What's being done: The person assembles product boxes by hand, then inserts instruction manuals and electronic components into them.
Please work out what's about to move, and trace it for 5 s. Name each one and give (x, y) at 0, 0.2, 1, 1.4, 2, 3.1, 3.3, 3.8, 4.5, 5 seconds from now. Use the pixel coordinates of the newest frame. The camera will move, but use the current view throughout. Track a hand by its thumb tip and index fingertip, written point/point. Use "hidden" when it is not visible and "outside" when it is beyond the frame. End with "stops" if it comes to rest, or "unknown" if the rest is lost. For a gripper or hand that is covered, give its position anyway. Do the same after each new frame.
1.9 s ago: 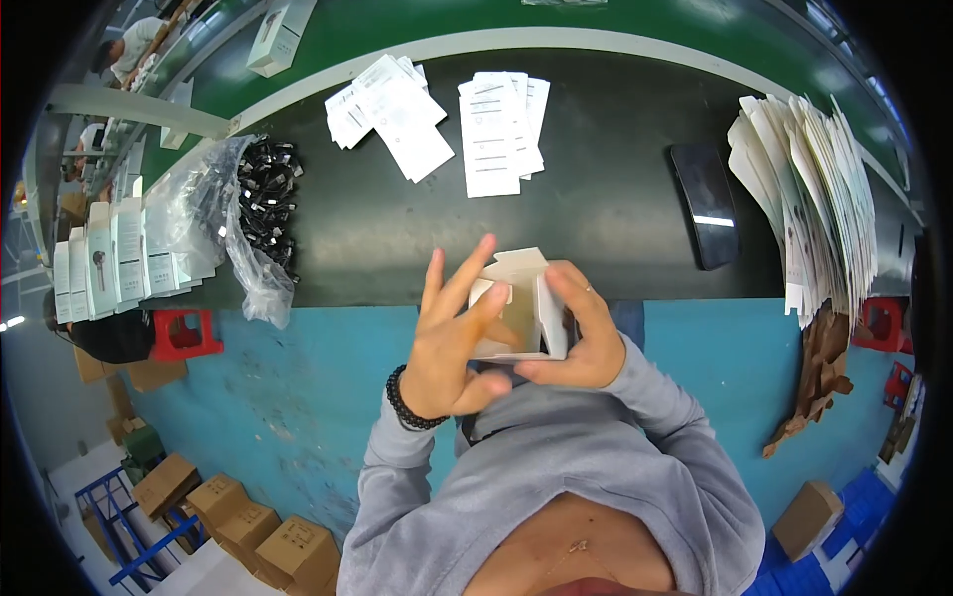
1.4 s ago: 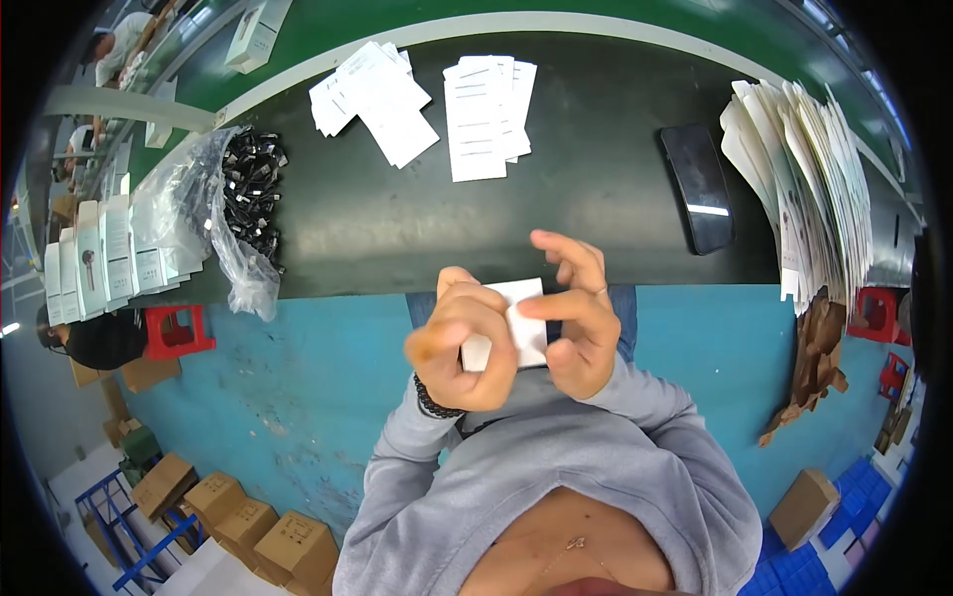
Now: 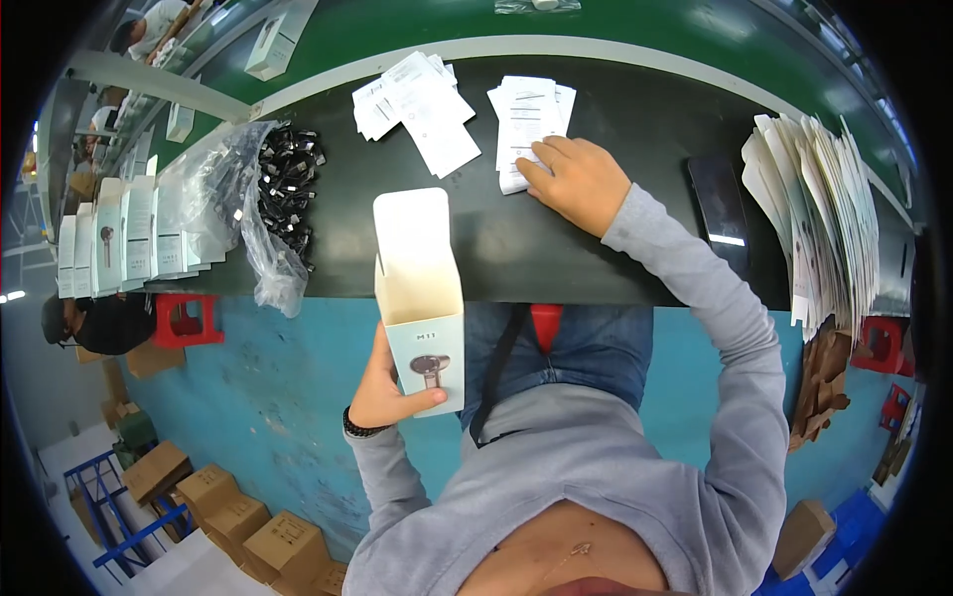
white and pale blue product box: (421, 310) (439, 302) (481, 303) (400, 324) (419, 321) (336, 16) (331, 32) (298, 34) stops
white and pale blue product box: hidden hidden hidden hidden hidden hidden hidden (818, 186) (653, 218) (610, 292)
white instruction leaflet: (521, 142) (525, 137) (485, 270) (397, 329) (402, 327) hidden hidden hidden hidden hidden
left hand: (444, 397)/(415, 312) (453, 389)/(426, 305) (465, 385)/(448, 298) (414, 398)/(397, 334) (424, 390)/(394, 322) (319, 11)/(328, 25) (273, 38)/(251, 53) (310, 78)/(301, 60) (625, 296)/(702, 329) (532, 345)/(553, 220)
right hand: (538, 193)/(527, 162) (549, 185)/(539, 168) (527, 235)/(502, 218) (336, 163)/(339, 150) (402, 168)/(367, 150) (699, 249)/(698, 214) (752, 245)/(767, 201) (811, 224)/(830, 209) (686, 242)/(705, 208) (696, 315)/(673, 266)

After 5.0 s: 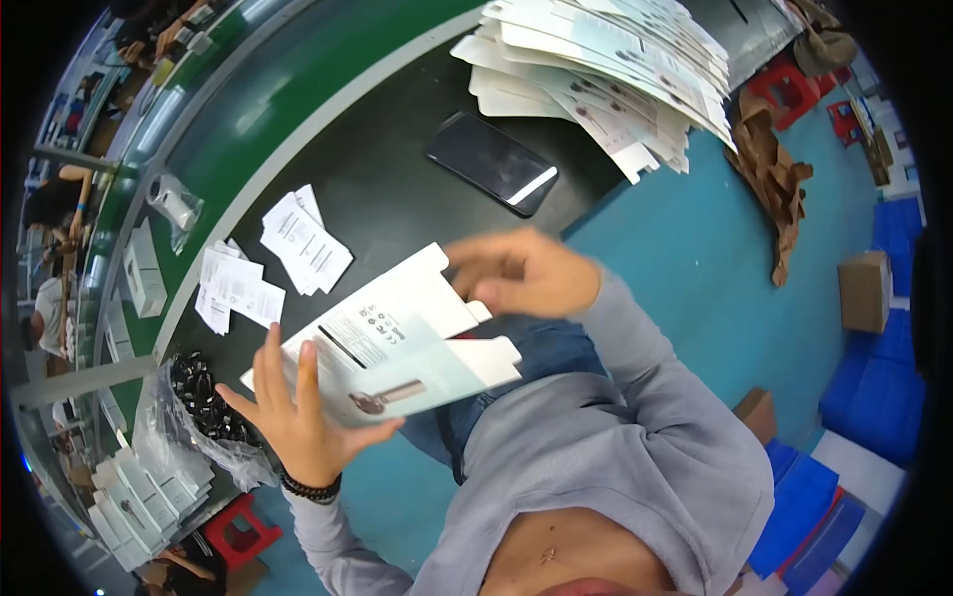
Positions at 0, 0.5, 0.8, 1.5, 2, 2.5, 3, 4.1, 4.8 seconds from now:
white and pale blue product box: (395, 346) (459, 373) (449, 370) (440, 395) (391, 378) (362, 384) (375, 437) (392, 459) (308, 463)
small stack of white instruction leaflets: (250, 297) (250, 297) (250, 297) (250, 297) (250, 297) (250, 297) (250, 297) (250, 297) (338, 337)
left hand: (398, 414)/(313, 334) (451, 444)/(399, 349) (437, 440)/(400, 355) (473, 435)/(448, 368) (390, 449)/(310, 363) (419, 446)/(302, 409) (389, 432)/(339, 437) (404, 545)/(348, 442) (371, 514)/(333, 470)
right hand: (472, 304)/(432, 278) (496, 333)/(460, 363) (509, 332)/(491, 324) (459, 366)/(426, 338) (431, 393)/(411, 358) (401, 440)/(357, 314) (407, 434)/(380, 374) (426, 471)/(360, 483) (407, 382)/(359, 368)

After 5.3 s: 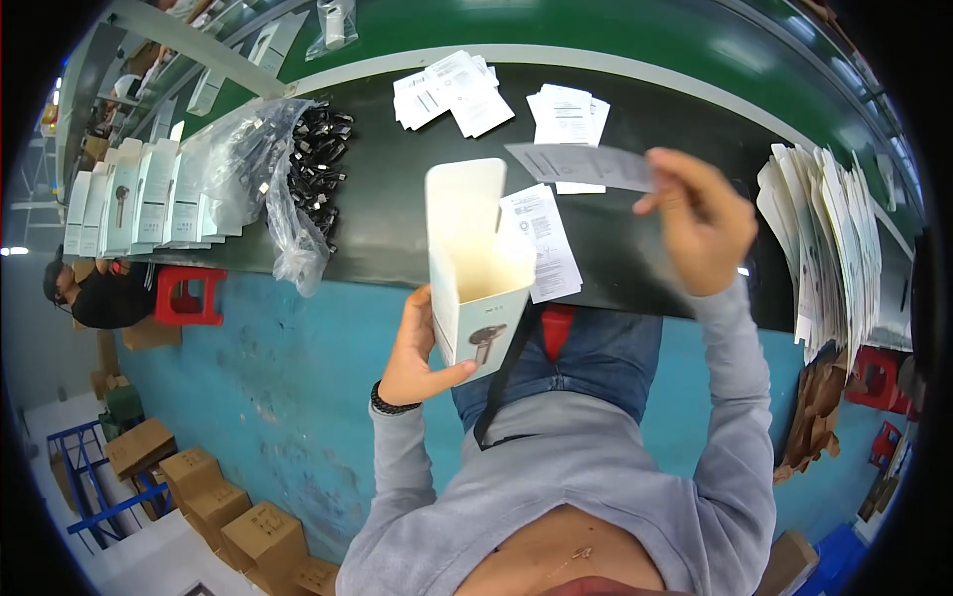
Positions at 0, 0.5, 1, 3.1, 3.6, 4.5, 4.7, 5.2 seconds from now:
white and pale blue product box: (479, 286) (497, 309) (408, 324) hidden hidden (324, 23) stops
white and pale blue product box: hidden hidden hidden (684, 278) (646, 250) (687, 368) (696, 394) (631, 394)
white instruction leaflet: (581, 165) (496, 288) (412, 334) hidden hidden hidden hidden hidden
left hand: (471, 365)/(437, 281) (473, 393)/(463, 304) (433, 397)/(404, 328) (630, 108)/(615, 63) (612, 63)/(614, 34) (637, 430)/(681, 361) (652, 430)/(708, 368) (616, 462)/(661, 372)
right hand: (658, 183)/(650, 159) (549, 256)/(515, 219) (342, 174)/(345, 158) (666, 307)/(667, 306) (659, 263)/(664, 263) (697, 381)/(692, 380) (710, 410)/(705, 404) (621, 422)/(670, 369)

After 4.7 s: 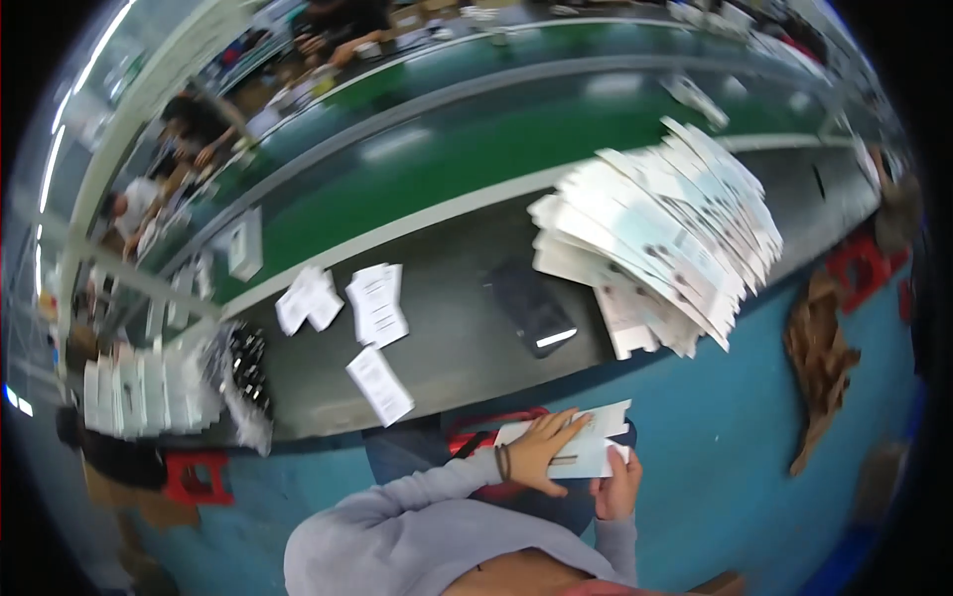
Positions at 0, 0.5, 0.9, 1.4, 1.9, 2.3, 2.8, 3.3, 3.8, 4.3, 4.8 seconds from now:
white and pale blue product box: (578, 443) (461, 469) (433, 457) (390, 435) (380, 422) (367, 459) (343, 457) (345, 460) (324, 472) (359, 476) (300, 471)
left hand: (559, 488)/(585, 416) (468, 517)/(483, 441) (444, 513)/(410, 427) (403, 453)/(370, 417) (430, 488)/(358, 420) (396, 512)/(369, 456) (368, 466)/(318, 427) (404, 506)/(319, 466) (319, 531)/(267, 471) (319, 535)/(340, 465) (332, 523)/(329, 473)
right hand: (605, 449)/(600, 446) (453, 485)/(476, 437) (442, 487)/(450, 448) (401, 448)/(421, 389) (391, 470)/(427, 371) (409, 500)/(394, 431) (383, 479)/(379, 438) (382, 469)/(372, 454) (384, 527)/(364, 441) (352, 527)/(326, 519) (422, 422)/(405, 410)

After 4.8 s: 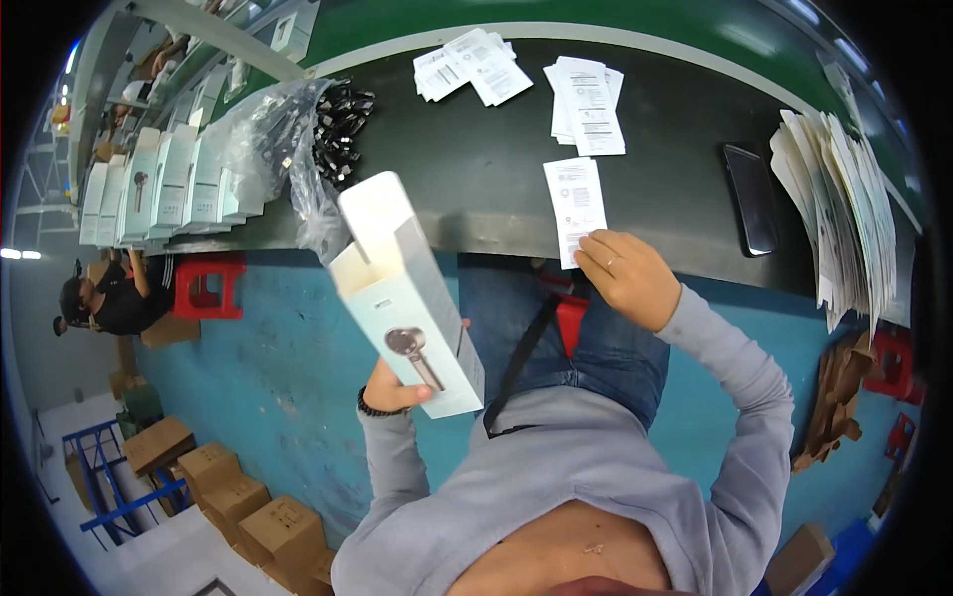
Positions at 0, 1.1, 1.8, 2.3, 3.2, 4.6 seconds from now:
white and pale blue product box: (408, 305) (462, 310) (476, 287) (356, 57) (374, 9) (374, 9)
white and pale blue product box: hidden hidden hidden (848, 161) (632, 161) (554, 331)
white instruction leaflet: (576, 210) (443, 314) (447, 288) hidden hidden hidden
left hand: (430, 393)/(435, 312) (451, 371)/(426, 304) (449, 351)/(416, 274) (349, 26)/(375, 29) (630, 282)/(735, 276) (553, 372)/(529, 278)
right hand: (597, 274)/(584, 250) (389, 118)/(390, 98) (476, 264)/(448, 234) (853, 219)/(874, 193) (707, 177)/(692, 190) (622, 320)/(600, 285)

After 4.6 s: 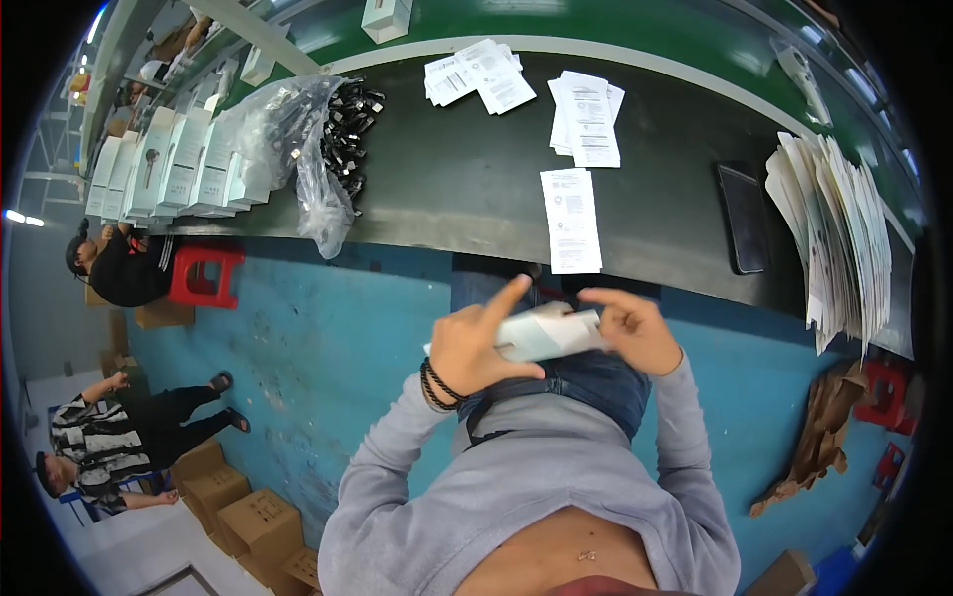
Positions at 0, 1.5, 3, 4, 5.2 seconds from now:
white and pale blue product box: (539, 335) (550, 329) (480, 333) (499, 284) (460, 288)
white instruction leaflet: hidden hidden hidden (645, 185) (455, 296)
left hand: (536, 376)/(518, 282) (553, 359)/(560, 311) (429, 415)/(440, 299) (491, 351)/(465, 274) (458, 358)/(430, 288)
right hand: (607, 328)/(588, 294) (580, 360)/(592, 282) (557, 300)/(552, 245) (677, 216)/(672, 204) (390, 98)/(398, 85)

